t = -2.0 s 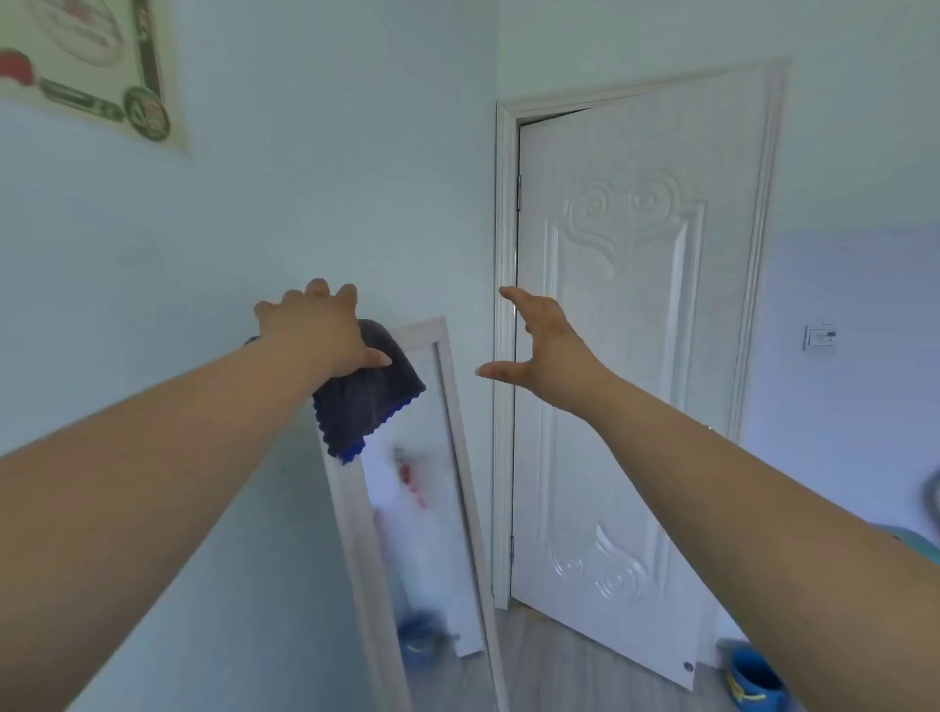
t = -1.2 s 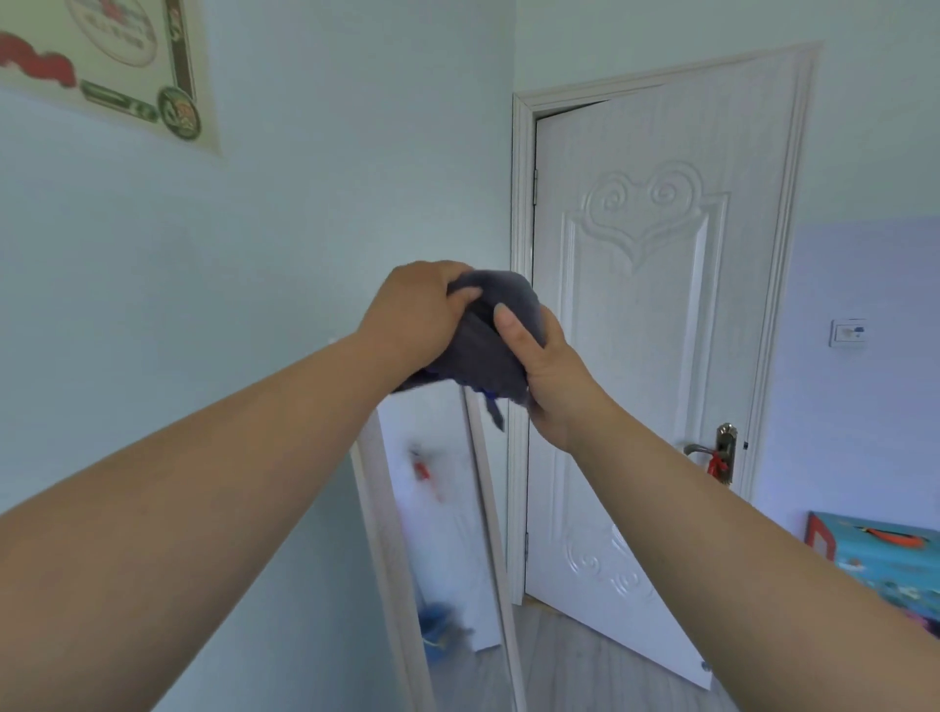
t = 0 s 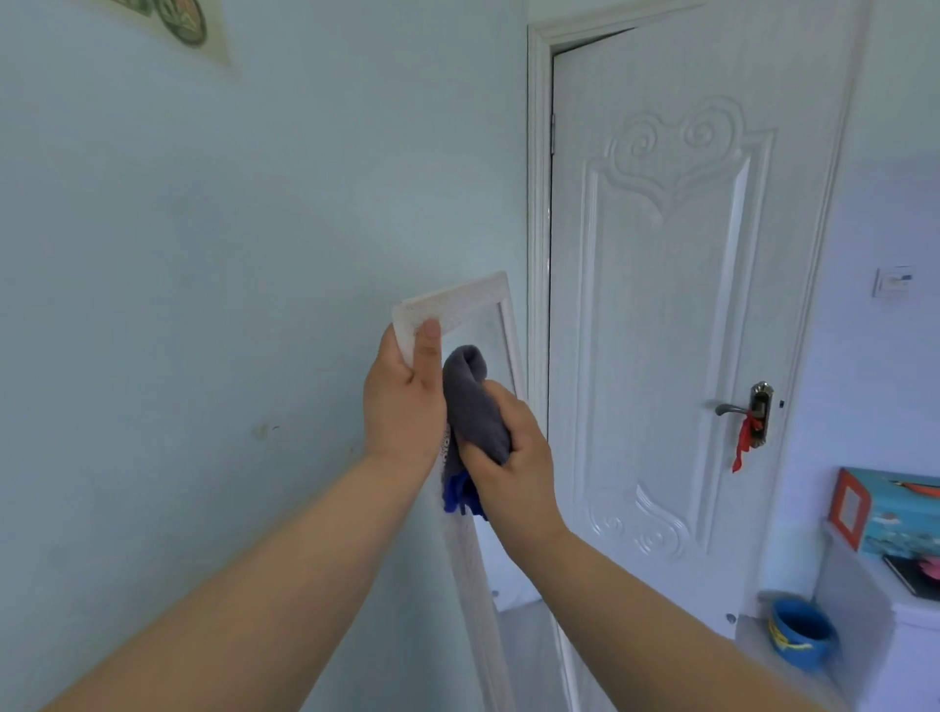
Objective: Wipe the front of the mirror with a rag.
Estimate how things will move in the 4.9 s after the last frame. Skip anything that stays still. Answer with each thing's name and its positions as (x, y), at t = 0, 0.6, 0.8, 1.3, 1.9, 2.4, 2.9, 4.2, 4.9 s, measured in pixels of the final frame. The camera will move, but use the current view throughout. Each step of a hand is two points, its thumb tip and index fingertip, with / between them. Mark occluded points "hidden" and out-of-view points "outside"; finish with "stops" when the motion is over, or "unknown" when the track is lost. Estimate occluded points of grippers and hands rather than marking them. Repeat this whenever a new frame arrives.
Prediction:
gray and blue rag: (472, 417) (484, 351) (472, 359) (489, 339) (513, 392) (524, 406) (507, 322) (477, 530) (503, 567)
left hand: (426, 319)/(439, 335) (431, 336)/(427, 335) (435, 339)/(433, 336) (435, 348)/(422, 330) (438, 347)/(430, 334) (438, 347)/(427, 332) (438, 349)/(427, 330) (433, 354)/(437, 338) (455, 402)/(449, 385)
right hand: (472, 435)/(460, 414) (500, 338)/(489, 322) (478, 362)/(472, 336) (500, 336)/(496, 315) (521, 375)/(511, 374) (528, 386)/(519, 394) (511, 321)/(507, 299) (468, 547)/(468, 511) (497, 545)/(478, 536)

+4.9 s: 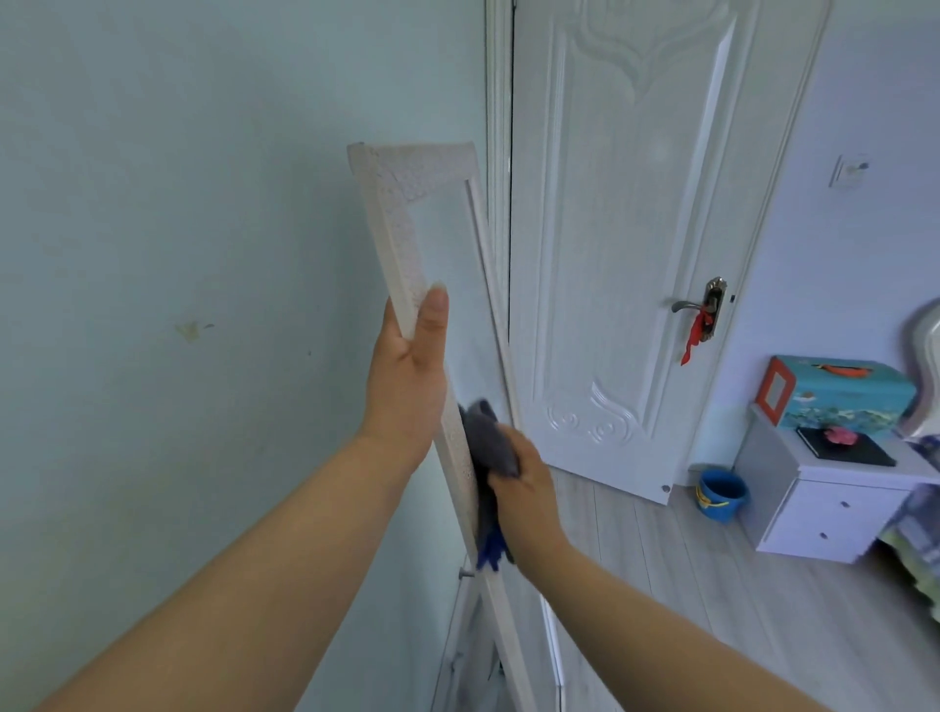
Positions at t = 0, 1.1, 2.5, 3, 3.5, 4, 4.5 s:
gray and blue rag: (491, 462) (466, 291) (482, 251) (486, 330) (457, 272) (486, 393) (471, 420)
left hand: (434, 286)/(423, 268) (443, 324)/(444, 303) (446, 290)/(430, 258) unknown
right hand: (483, 442)/(463, 434) (466, 299)/(469, 258) (480, 229)/(480, 227) (493, 312)/(489, 305) (466, 306)/(450, 246) (491, 415)/(484, 356) (473, 446)/(469, 377)

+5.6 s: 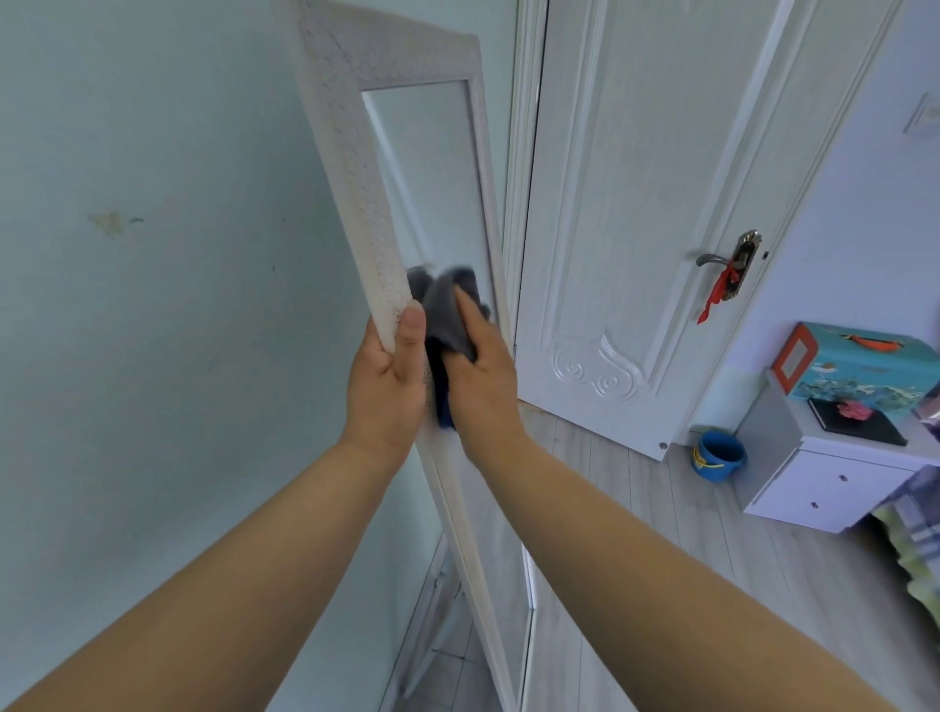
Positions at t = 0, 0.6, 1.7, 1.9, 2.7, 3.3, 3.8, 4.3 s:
gray and blue rag: (449, 323) (465, 369) (469, 231) (489, 314) (499, 275) (504, 211) (493, 300) (466, 325)
left hand: (410, 303)/(415, 285) (414, 306)/(424, 313) (415, 304)/(418, 294) (419, 304)/(425, 297) (420, 322)/(408, 308) (421, 321)/(417, 307) (424, 319)/(418, 312) (424, 312)/(419, 326)
right hand: (447, 343)/(443, 281) (481, 371)/(480, 333) (467, 243)/(469, 211) (480, 319)/(482, 301) (501, 274)/(492, 274) (501, 213)/(497, 194) (498, 281)/(483, 297) (465, 328)/(462, 306)

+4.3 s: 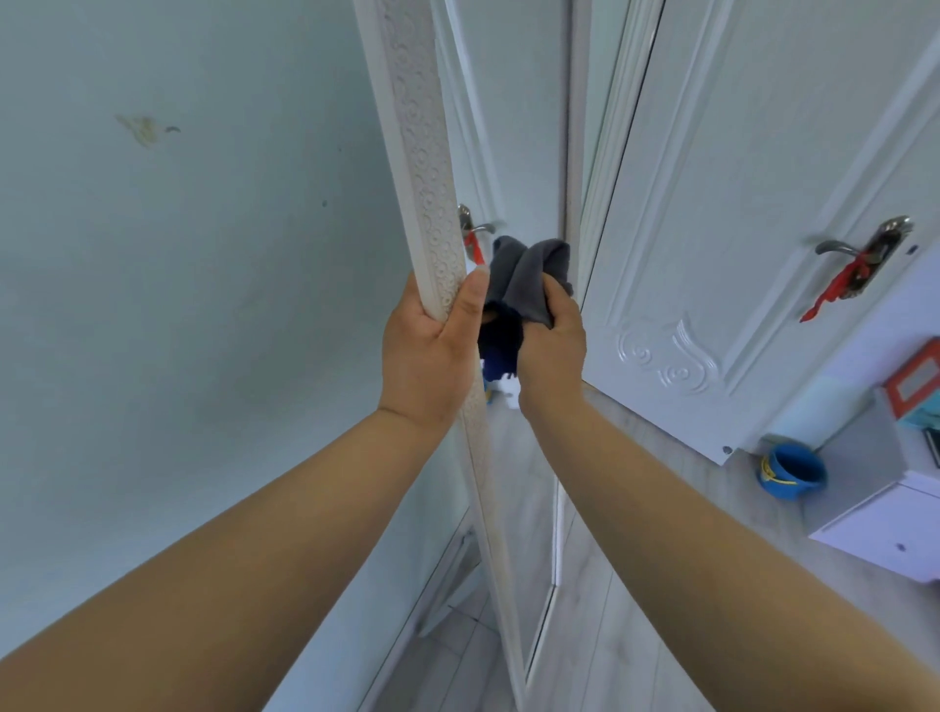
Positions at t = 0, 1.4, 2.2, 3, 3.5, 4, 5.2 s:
gray and blue rag: (526, 291) (507, 522) (514, 453) (522, 391) (539, 425) (555, 333) (549, 409)
left hand: (477, 269)/(471, 284) (492, 377)/(490, 350) (496, 381)/(491, 384) (502, 473)/(506, 452) (499, 481)/(517, 432) (495, 482)/(481, 488) (500, 478)/(518, 427)
right hand: (524, 294)/(524, 268) (518, 523)/(508, 486) (524, 456)/(532, 424) (528, 391)/(533, 363) (541, 420)/(547, 409) (554, 342)/(566, 316) (547, 409)/(551, 396)

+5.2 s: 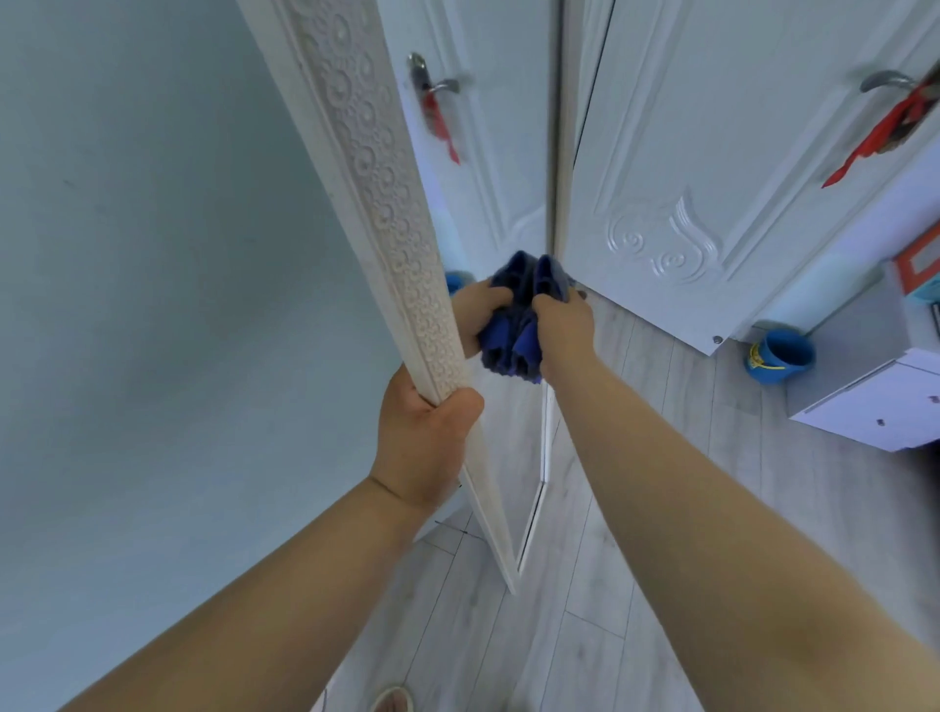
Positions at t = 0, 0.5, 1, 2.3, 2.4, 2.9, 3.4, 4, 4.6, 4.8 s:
gray and blue rag: (538, 305) (519, 268) (506, 278) (501, 484) (511, 442) (522, 391) (554, 322) (573, 203) (562, 321) (555, 276)
left hand: (476, 402)/(498, 330) (494, 371)/(507, 369) (474, 384)/(495, 333) (467, 433)/(470, 378) (471, 451)/(481, 371) (502, 438)/(494, 418) (494, 424)/(495, 402) (512, 377)/(528, 365) (493, 433)/(496, 426) (502, 424)/(502, 417)
right hand: (535, 306)/(540, 288) (520, 306)/(516, 237) (505, 315)/(495, 260) (496, 477)/(485, 488) (510, 439)/(499, 444) (506, 389)/(514, 368) (541, 319)/(543, 305) (552, 216)/(578, 180) (556, 315)/(556, 308) (542, 273)/(536, 265)

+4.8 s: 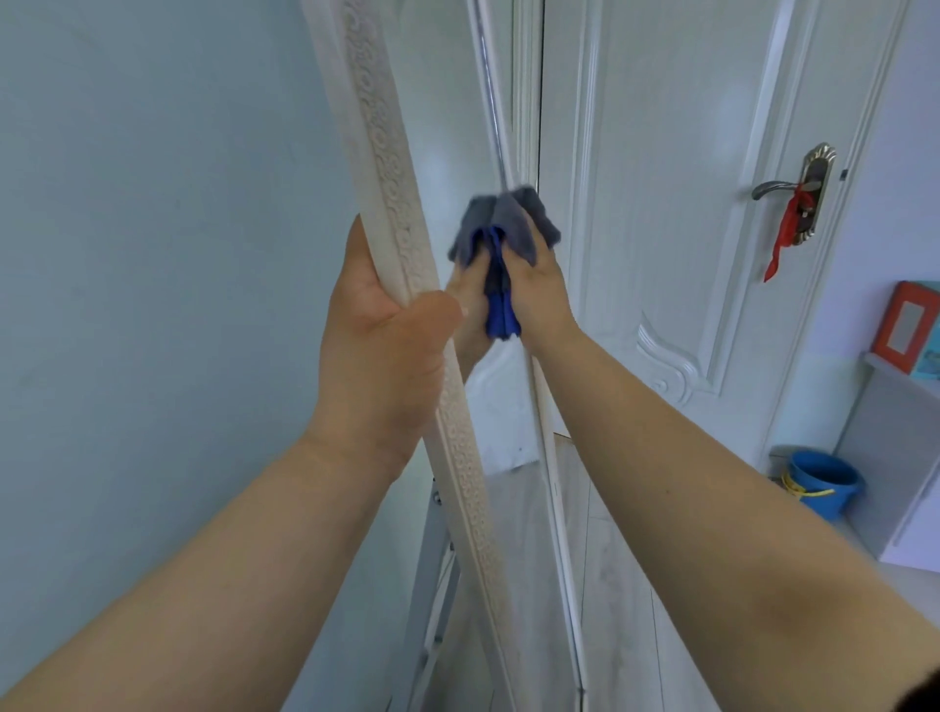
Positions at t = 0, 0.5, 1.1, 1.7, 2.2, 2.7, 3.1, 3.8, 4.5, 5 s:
gray and blue rag: (515, 239) (529, 340) (491, 326) (528, 539) (525, 486) (541, 418) (529, 360) (559, 460) (546, 379) hidden
left hand: (453, 294)/(443, 218) (446, 303)/(441, 223) (422, 231)/(446, 214) (488, 397)/(478, 387) (493, 416)/(482, 415) (494, 424)/(486, 425) (496, 426)/(489, 423) (493, 425)/(482, 423) (502, 428)/(480, 371) unknown
right hand: (500, 231)/(492, 235) (512, 330)/(498, 337) (455, 347)/(449, 278) (511, 544)/(492, 492) (500, 491)/(488, 464) (523, 422)/(522, 420) (515, 352)/(508, 353) (546, 455)/(541, 456) (515, 436)/(515, 419) unknown

